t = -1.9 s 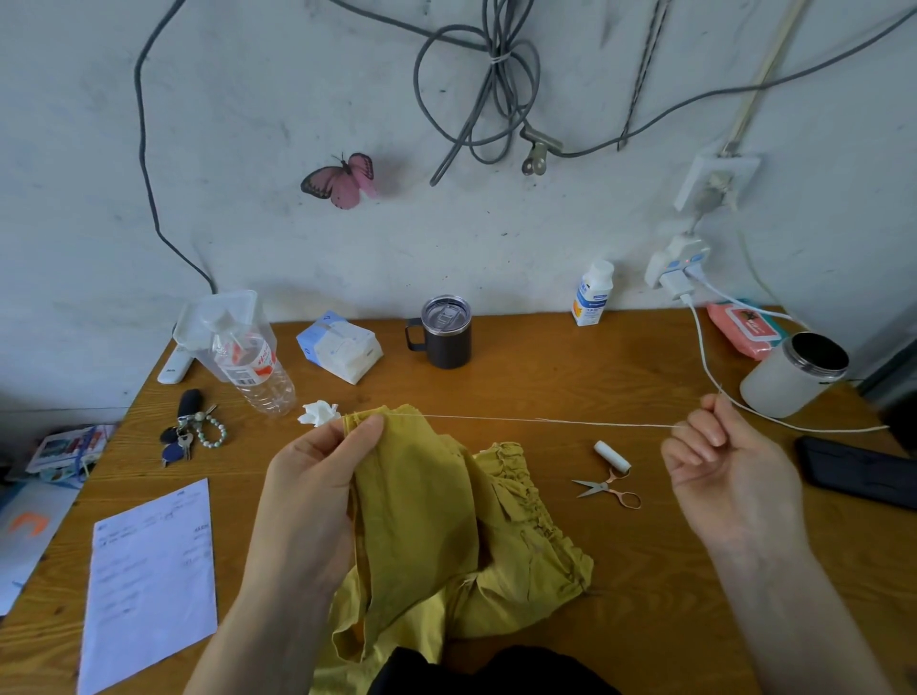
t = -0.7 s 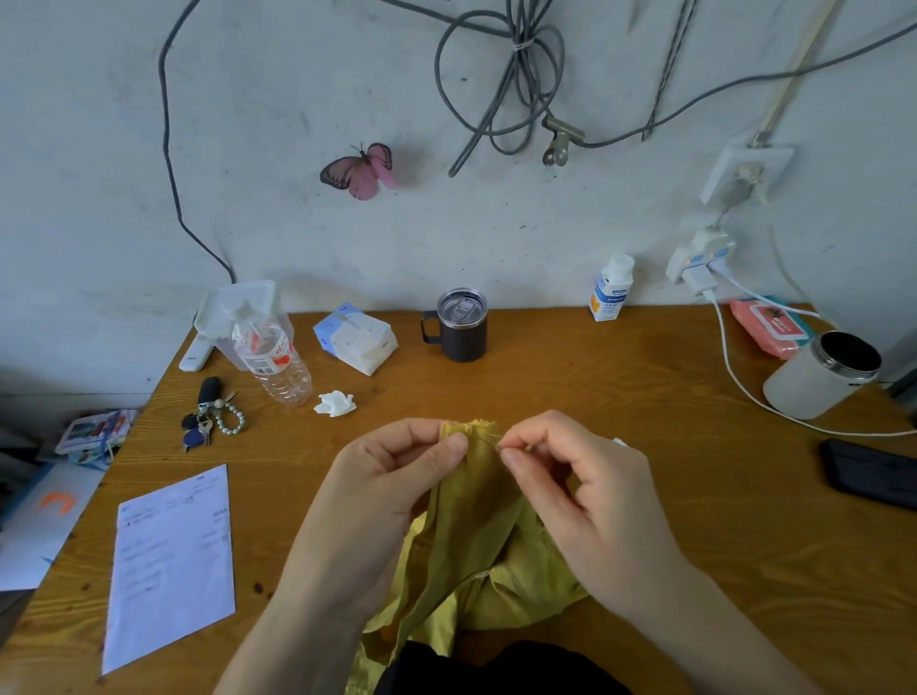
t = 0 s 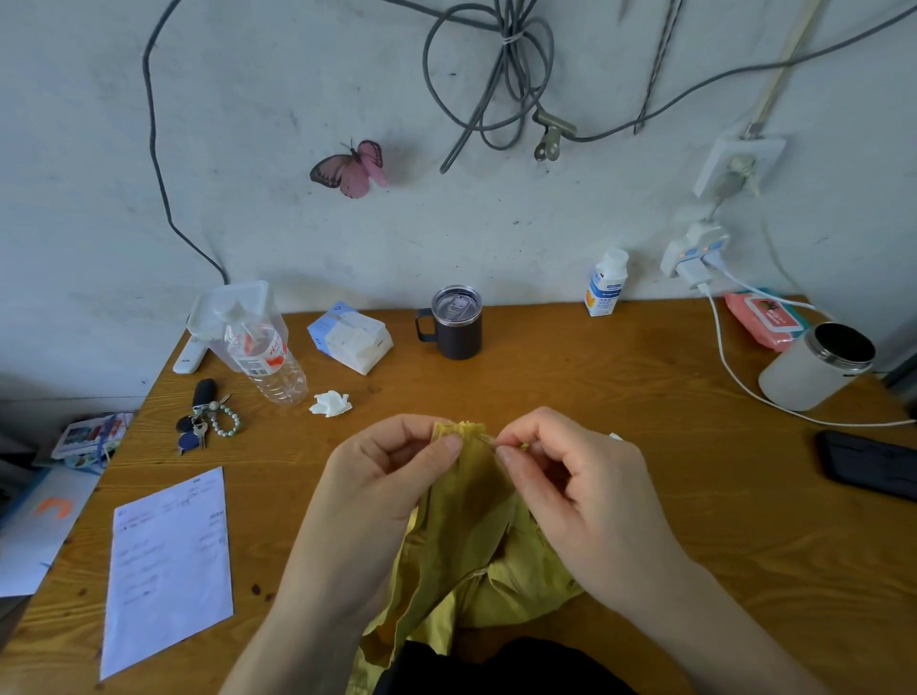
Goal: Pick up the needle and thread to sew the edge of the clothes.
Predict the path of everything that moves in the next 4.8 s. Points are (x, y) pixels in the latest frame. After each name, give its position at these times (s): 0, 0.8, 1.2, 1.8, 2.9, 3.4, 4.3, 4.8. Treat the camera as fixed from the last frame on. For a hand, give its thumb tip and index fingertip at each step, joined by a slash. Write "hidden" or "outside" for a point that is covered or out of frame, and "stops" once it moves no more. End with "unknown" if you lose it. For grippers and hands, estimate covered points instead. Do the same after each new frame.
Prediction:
yellow pants: (477, 542) (484, 547) (494, 557) (497, 556) (497, 554) (499, 555) (493, 560) (488, 559)
needle with white thread: (490, 441) (499, 452) (496, 456) (522, 466) (519, 475) (520, 458) (483, 466) (488, 445)
left hand: (456, 443)/(480, 438) (466, 450)/(489, 454) (488, 460)/(514, 470) (499, 467)/(517, 472) (511, 489)/(520, 488) (518, 472)/(529, 482) (506, 479)/(523, 468) (501, 445)/(519, 456)
right hand: (494, 448)/(487, 457) (499, 453)/(488, 465) (493, 458)/(490, 467) (517, 464)/(520, 488) (518, 475)/(513, 498) (522, 459)/(507, 460) (493, 452)/(478, 446) (501, 426)/(483, 434)

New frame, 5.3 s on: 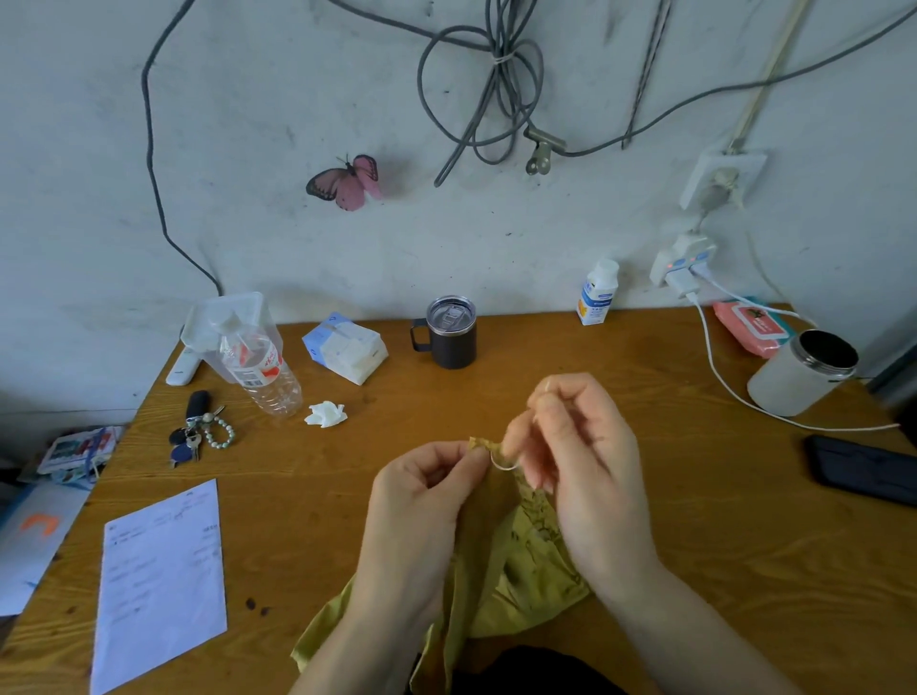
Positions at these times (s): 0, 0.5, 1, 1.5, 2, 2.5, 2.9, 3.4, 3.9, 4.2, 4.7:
yellow pants: (490, 559) (474, 549) (454, 546) (458, 548) (473, 550) (472, 554) (474, 553) (481, 561) (486, 563) (491, 565) (496, 563)
needle with white thread: (530, 407) (677, 379) (715, 420) (712, 427) (498, 441) (472, 447) (471, 447) (471, 447) (475, 448) (488, 458) (501, 462)
left hand: (485, 447)/(506, 462) (438, 437)/(460, 437) (389, 416)/(407, 425) (393, 415)/(414, 418) (432, 429)/(456, 433) (454, 438)/(476, 435) (456, 437)/(470, 437) (456, 448)/(462, 434) (463, 446)/(470, 436) (469, 464)/(477, 450) (478, 474)/(483, 457)
right hand: (536, 391)/(518, 412) (675, 389)/(664, 391) (712, 423)/(710, 425) (707, 430)/(704, 434) (506, 447)/(484, 453) (476, 449)/(468, 448) (469, 446)/(472, 452) (472, 452)/(474, 457) (473, 457)/(479, 460) (486, 462)/(482, 471) (495, 462)/(497, 462)

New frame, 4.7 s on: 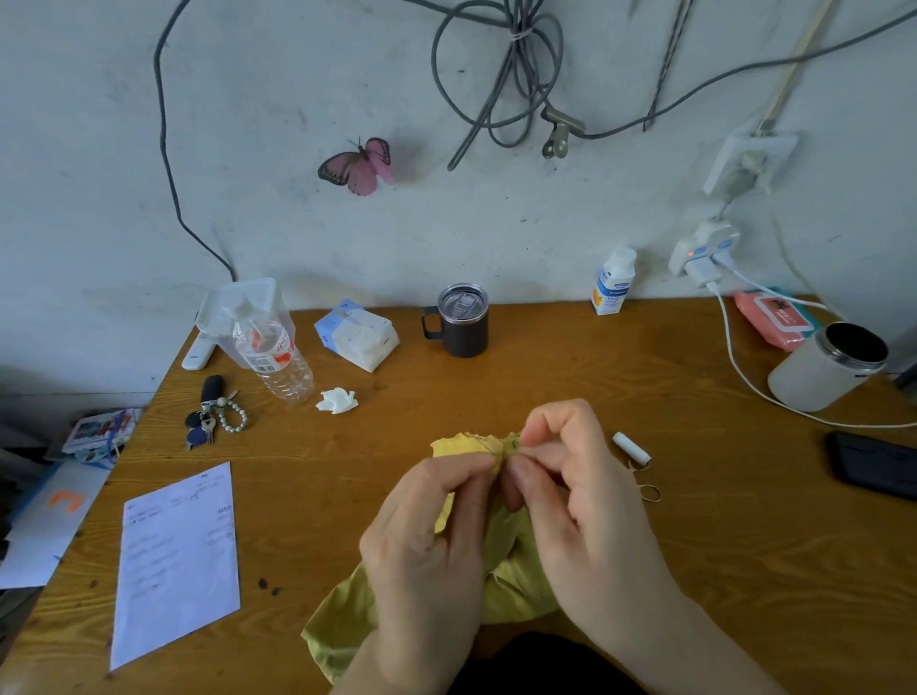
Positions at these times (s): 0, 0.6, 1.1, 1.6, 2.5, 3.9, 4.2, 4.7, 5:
yellow pants: (504, 555) (507, 561) (509, 559) (521, 566) (508, 555) (514, 547) (510, 546) (509, 554) (510, 556)
needle with white thread: (512, 453) (519, 457) (526, 410) (543, 405) (611, 391) (578, 396) (529, 459) (534, 467) (537, 469)
left hand: (487, 464)/(493, 447) (522, 470)/(531, 471) (514, 465)/(528, 458) (534, 484)/(549, 473) (508, 476)/(522, 464) (508, 496)/(513, 471) (504, 491)/(514, 470) (501, 484)/(514, 473) (517, 479)/(517, 477)
right hand: (505, 453)/(507, 452) (515, 438)/(493, 457) (514, 421)/(508, 457) (533, 400)/(533, 415) (611, 377)/(615, 382) (576, 390)/(560, 403) (535, 448)/(507, 456) (537, 455)/(513, 473) (539, 457)/(520, 479)

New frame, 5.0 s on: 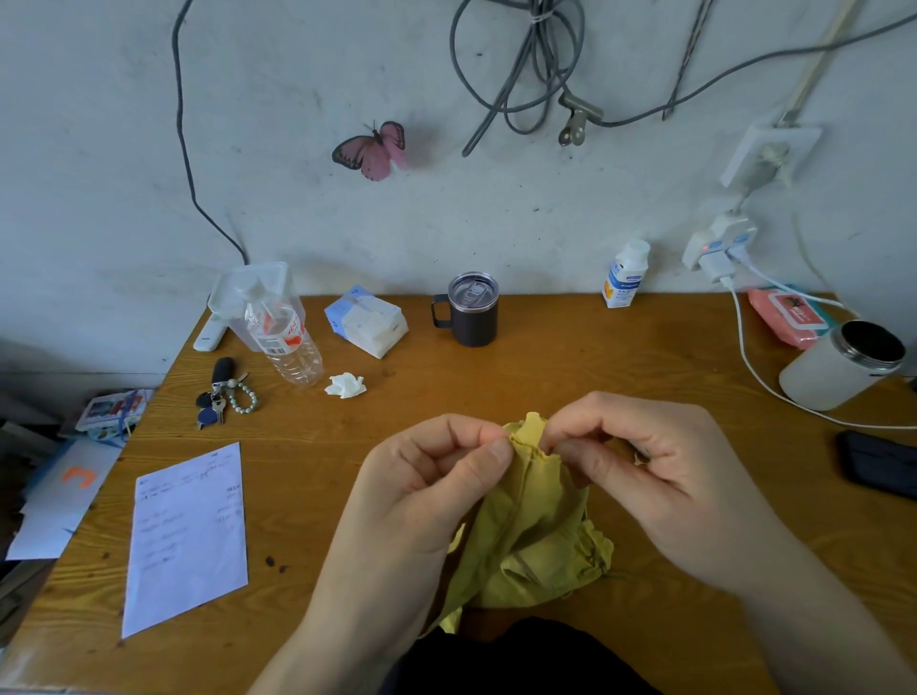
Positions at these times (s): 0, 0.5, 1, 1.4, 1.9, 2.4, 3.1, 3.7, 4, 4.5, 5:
yellow pants: (521, 530) (524, 530) (526, 531) (526, 536) (519, 532) (523, 530) (530, 537) (528, 540) (526, 541) (529, 549) (516, 527)
needle with white thread: (549, 449) (552, 453) (554, 459) (556, 459) (551, 452) (546, 442) (524, 450) (530, 442) (527, 439) (522, 437) (560, 385)
left hand: (530, 455)/(530, 455) (538, 456)/(539, 464) (538, 462)/(551, 475) (555, 460)/(564, 475) (538, 461)/(560, 458) (537, 450)/(554, 440) (525, 449)/(542, 454) (528, 445)/(545, 454) (528, 440)/(542, 446) (522, 439)/(542, 444) (485, 418)/(502, 420)
right hand: (552, 437)/(532, 458) (557, 443)/(534, 461) (558, 445)/(539, 465) (560, 446)/(540, 471) (554, 445)/(532, 459) (549, 441)/(526, 444) (531, 433)/(522, 433) (540, 420)/(524, 433) (538, 426)/(519, 427) (540, 417)/(518, 421) (563, 369)/(542, 396)

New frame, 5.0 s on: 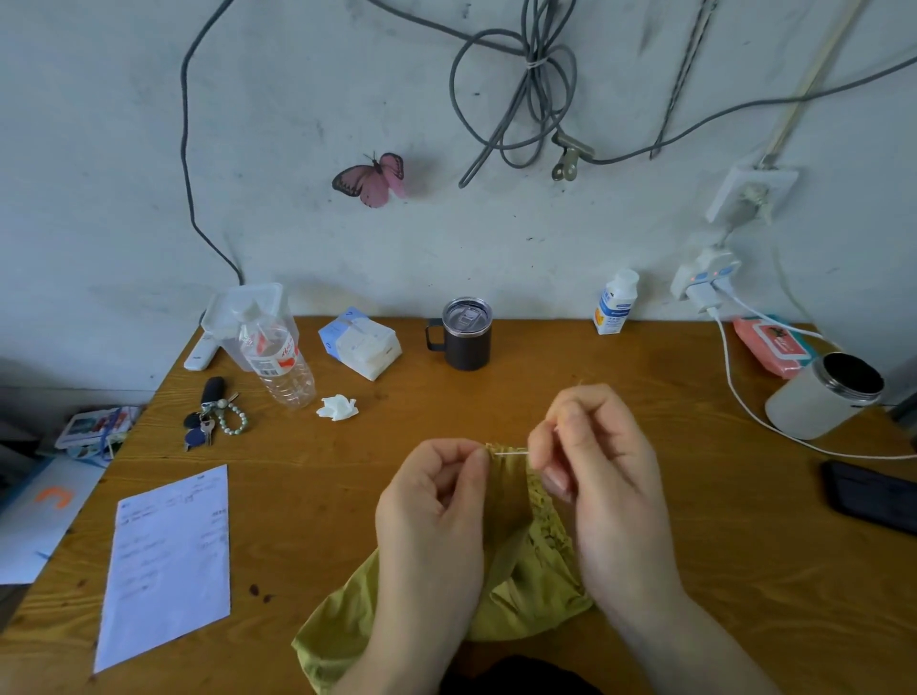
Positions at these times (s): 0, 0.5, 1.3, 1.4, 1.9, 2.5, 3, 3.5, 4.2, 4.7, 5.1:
yellow pants: (510, 562) (481, 552) (457, 548) (459, 549) (495, 565) (510, 567) (512, 563) (511, 566) (514, 567) (515, 568) (524, 573)
needle with white thread: (555, 420) (676, 392) (694, 391) (650, 393) (550, 412) (536, 445) (551, 435) (602, 423) (548, 464) (542, 463) (550, 467)
left hand: (480, 449)/(497, 452) (425, 419)/(441, 415) (378, 398)/(394, 400) (397, 401)/(413, 402) (495, 449)/(515, 457) (542, 461)/(532, 448) (546, 476)/(548, 448) (539, 466)/(553, 440) (528, 465)/(535, 433) (544, 468)/(536, 453) (543, 474)/(550, 458)
right hand: (557, 404)/(537, 431) (667, 411)/(659, 437) (688, 408)/(677, 428) (648, 410)/(633, 441) (551, 426)/(534, 448) (525, 455)/(507, 480) (541, 448)/(521, 471) (597, 438)/(538, 407) (566, 477)/(547, 485) (560, 477)/(542, 485) (572, 471)/(550, 485)

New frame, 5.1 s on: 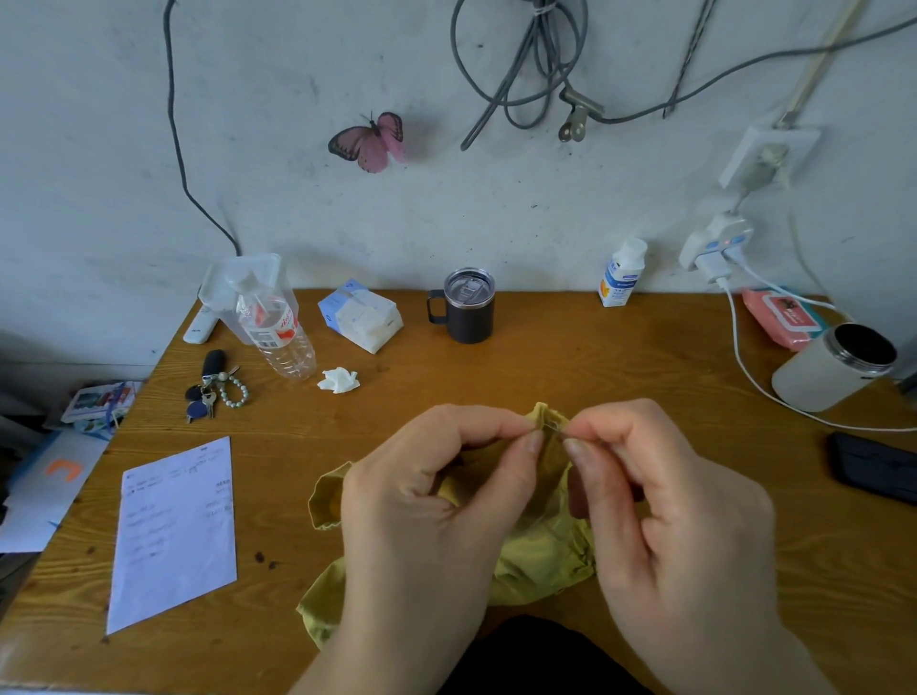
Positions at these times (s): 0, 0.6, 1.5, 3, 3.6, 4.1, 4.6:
yellow pants: (527, 536) (527, 535) (531, 550) (513, 542) (517, 537) (504, 531) (482, 527)
needle with white thread: (555, 430) (550, 428) (568, 424) (598, 385) (607, 393) (551, 362) (513, 422)
left hand: (548, 436)/(555, 419) (540, 427)/(546, 413) (564, 473)/(575, 446) (549, 470)/(551, 480) (546, 479)/(544, 477) (512, 444)/(517, 447) (470, 425)/(489, 430)
right hand: (579, 434)/(554, 450) (561, 446)/(542, 454) (552, 434)/(551, 441) (606, 366)/(613, 368) (616, 379)/(621, 379) (543, 374)/(542, 393) (488, 431)/(471, 442)

